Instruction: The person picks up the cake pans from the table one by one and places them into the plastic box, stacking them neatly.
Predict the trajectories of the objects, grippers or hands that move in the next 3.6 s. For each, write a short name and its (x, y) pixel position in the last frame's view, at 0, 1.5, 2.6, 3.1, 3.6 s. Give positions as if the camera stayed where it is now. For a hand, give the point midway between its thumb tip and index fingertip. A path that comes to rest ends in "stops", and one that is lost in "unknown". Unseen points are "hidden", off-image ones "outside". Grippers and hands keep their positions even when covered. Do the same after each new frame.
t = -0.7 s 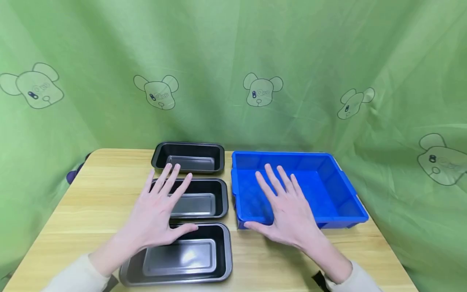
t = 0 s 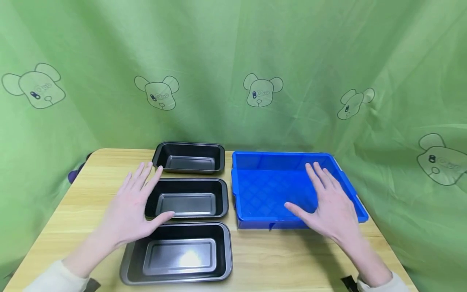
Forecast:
left hand: (182, 189) (152, 183) (154, 186) (159, 187) (164, 189)
right hand: (306, 183) (366, 180) (364, 190) stops

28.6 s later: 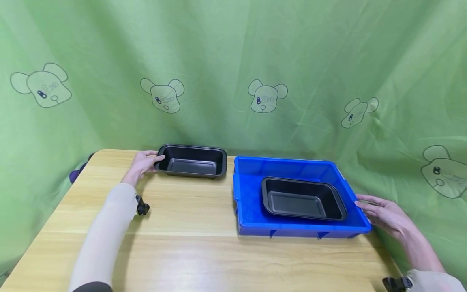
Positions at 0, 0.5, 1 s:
left hand: (175, 154) (175, 160) (172, 163)

